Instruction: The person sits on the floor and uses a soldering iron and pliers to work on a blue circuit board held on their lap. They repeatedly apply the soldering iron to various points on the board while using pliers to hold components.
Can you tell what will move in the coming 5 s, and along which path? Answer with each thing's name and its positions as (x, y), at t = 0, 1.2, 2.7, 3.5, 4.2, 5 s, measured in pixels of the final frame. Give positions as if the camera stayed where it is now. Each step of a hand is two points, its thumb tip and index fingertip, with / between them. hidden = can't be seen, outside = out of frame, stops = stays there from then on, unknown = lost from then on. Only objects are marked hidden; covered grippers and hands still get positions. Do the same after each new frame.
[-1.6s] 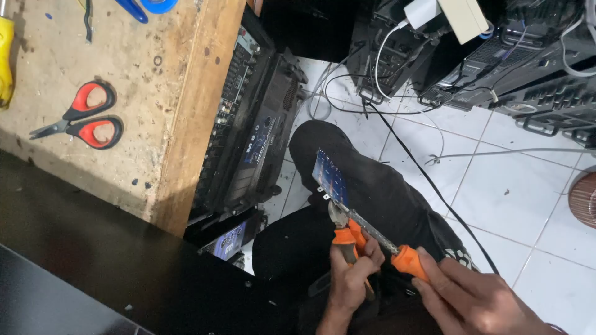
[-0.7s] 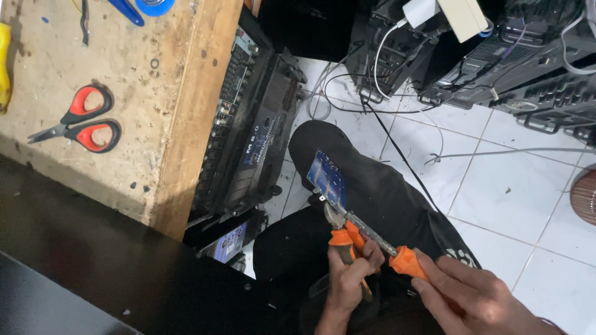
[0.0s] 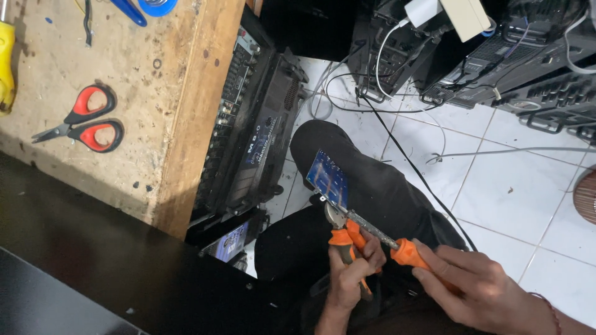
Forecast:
orange-handled soldering iron: (402, 250) (404, 245) (406, 181) (368, 170) (332, 183) (313, 185)
orange-handled cutting pliers: (344, 234) (343, 232) (351, 220) outside (36, 324) (75, 291)
blue circuit board with black capacitors: (328, 180) (328, 178) (299, 216) stops
left hand: (372, 261)/(365, 250) (372, 266)/(365, 253) (376, 256)/(371, 242) outside outside outside/(27, 310)
right hand: (417, 274)/(415, 241) (420, 267)/(417, 235) (416, 204)/(421, 185) (384, 188)/(392, 194) (345, 204)/(347, 203) (328, 200)/(328, 191)

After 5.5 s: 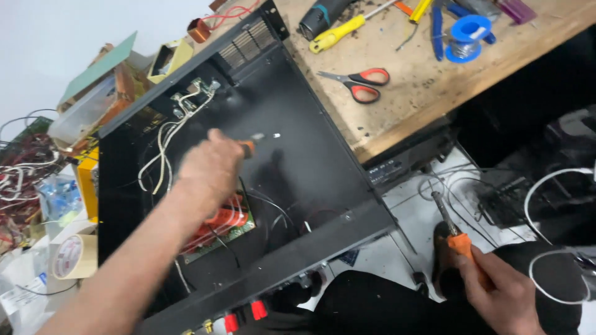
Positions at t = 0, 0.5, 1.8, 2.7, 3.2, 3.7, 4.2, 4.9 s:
orange-handled soldering iron: (458, 242) (496, 228) (464, 255) (501, 202) (549, 250) (571, 307) (516, 306) (548, 300)
orange-handled cutting pliers: (245, 147) outside (358, 258) (412, 219) (437, 217) (447, 252) (418, 265) (412, 265)
blue circuit board with black capacitors: (348, 256) (348, 256) (348, 245) (405, 213) (464, 257) (483, 292) (448, 303) (448, 299)
left hand: (218, 164)/(227, 159) outside (359, 261)/(361, 255) (402, 220)/(410, 220) (449, 243)/(457, 234) (470, 292)/(475, 272) (431, 307)/(448, 291) (402, 291)/(424, 280)
right hand: (465, 262)/(466, 252) (504, 244)/(509, 231) (472, 267)/(475, 260) (505, 213)/(507, 204) (534, 253)/(548, 277) (521, 314)/outside (472, 321)/(475, 321) (507, 309)/(501, 289)

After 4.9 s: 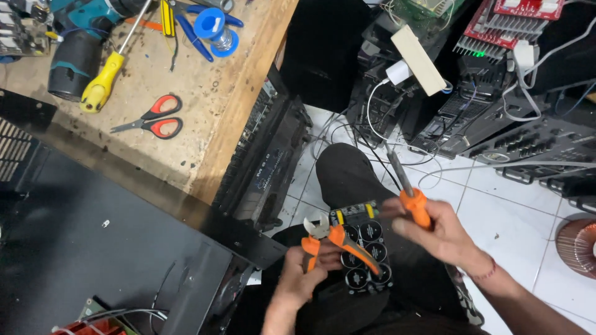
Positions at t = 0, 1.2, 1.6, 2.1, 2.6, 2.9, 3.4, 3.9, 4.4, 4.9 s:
orange-handled soldering iron: (413, 199) (433, 161) (447, 165) (441, 173) (428, 190) (426, 202) (367, 187) (371, 186) (373, 190) (369, 192)
orange-handled cutting pliers: (323, 239) (323, 258) (319, 243) (311, 233) (314, 229) (328, 224) (329, 222) (327, 219) stops
blue circuit board with black capacitors: (361, 247) (361, 198) (365, 191) (361, 193) (356, 199) (372, 209) (371, 214) stops
left hand: (329, 267)/(339, 244) (338, 299)/(337, 287) (319, 277)/(329, 257) (315, 257)/(309, 253) (321, 254)/(306, 236) (332, 250)/(318, 229) (329, 245)/(327, 231) (323, 241)/(322, 229) (320, 237)/(305, 214) (316, 222)/(307, 214)
right hand: (395, 226)/(385, 213) (402, 176)/(401, 180) (412, 177)/(410, 184) (407, 183)/(403, 187) (394, 200)/(394, 201) (396, 218)/(415, 231) (382, 201)/(381, 196) (385, 200)/(387, 203) (391, 207)/(384, 203) (393, 209)/(389, 209)

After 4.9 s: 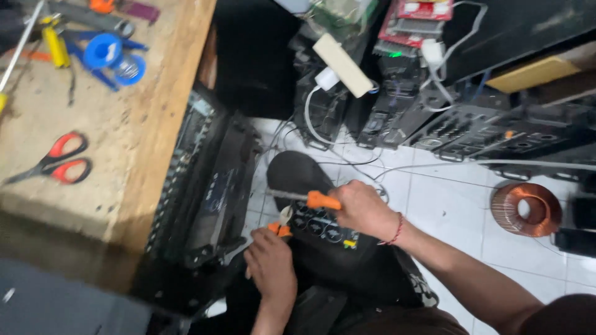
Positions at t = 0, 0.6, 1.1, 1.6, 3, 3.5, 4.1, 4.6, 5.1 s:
orange-handled soldering iron: (316, 199) (322, 197) (326, 196) (327, 195) (326, 196) (326, 196) (326, 196) (325, 202) (342, 182)
orange-handled cutting pliers: (279, 229) (282, 229) (282, 228) (279, 237) (278, 243) (283, 236) (285, 235) (284, 236) (304, 245)
blue circuit board with black capacitors: (322, 223) (323, 222) (324, 221) (325, 221) (324, 222) (325, 221) (326, 221) (326, 231) (293, 221)
left hand: (269, 238)/(259, 233) (278, 243)/(267, 235) (281, 255)/(266, 234) (274, 256)/(254, 234) (288, 266)/(282, 246) (289, 265)/(281, 249) (289, 259)/(276, 247) (284, 258)/(271, 239) (307, 261)/(311, 253)
right hand: (341, 211)/(337, 213) (337, 213)/(337, 215) (339, 211)/(339, 215) (339, 211)/(339, 214) (338, 211)/(341, 215) (342, 211)/(343, 214) (344, 211)/(343, 214) (335, 219)/(349, 227) (337, 203)/(345, 218)

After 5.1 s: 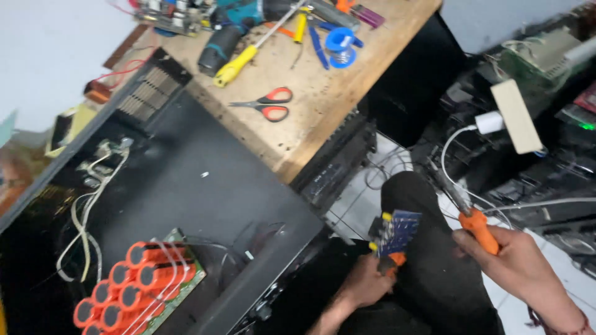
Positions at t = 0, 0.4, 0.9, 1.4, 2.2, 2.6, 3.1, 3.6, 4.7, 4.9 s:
orange-handled soldering iron: (472, 220) (441, 253) (462, 275) (463, 269) (472, 276) (456, 257) (428, 229) (413, 257) (448, 243) (452, 237)
orange-handled cutting pliers: (395, 260) (414, 274) (394, 283) (399, 288) (367, 254) (369, 248) (398, 271) (392, 295) (412, 298) (416, 290)
blue circuit board with black capacitors: (395, 234) (407, 217) (406, 238) (411, 238) (417, 261) (419, 259) (446, 291) hidden (422, 253) (424, 249)
left hand: (393, 275)/(399, 270) (393, 301)/(411, 302) (369, 297)/(383, 306) (378, 304)/(386, 311) (357, 275)/(349, 256) (353, 263)/(350, 253) (376, 265)/(372, 263) (399, 319)/(372, 301) outside/(404, 303) (419, 330)/(411, 304)
right hand: (457, 236)/(458, 255) (437, 274)/(446, 274) (479, 295)/(469, 268) (463, 287)/(469, 264) (461, 289)/(494, 311) (448, 272)/(463, 278) (409, 256)/(445, 264) (402, 281)/(419, 278) (432, 279)/(420, 237) (437, 275)/(427, 217)

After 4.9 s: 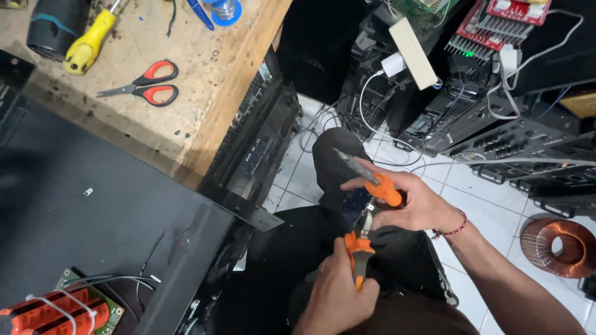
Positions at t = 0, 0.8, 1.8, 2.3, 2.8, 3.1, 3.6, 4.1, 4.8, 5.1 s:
orange-handled soldering iron: (379, 185) (388, 190) (442, 243) (444, 223) (440, 222) (438, 218) (453, 222) (444, 230) (441, 228) (440, 226)
left hand: (368, 280)/(357, 258) (363, 278)/(351, 256) (356, 276)/(352, 264) (346, 278)/(342, 261) (344, 281)/(338, 263) (343, 279)/(339, 264) (348, 279)/(349, 271) (337, 282)/(339, 270) stops
right hand: (372, 226)/(354, 172) (380, 210)/(375, 171) (458, 256)/(448, 232) (460, 230)/(449, 214) (455, 227)/(444, 210) (454, 222)/(441, 206) (469, 227)/(456, 210) (461, 234)/(446, 217) (456, 234)/(443, 215) (453, 232)/(443, 214)

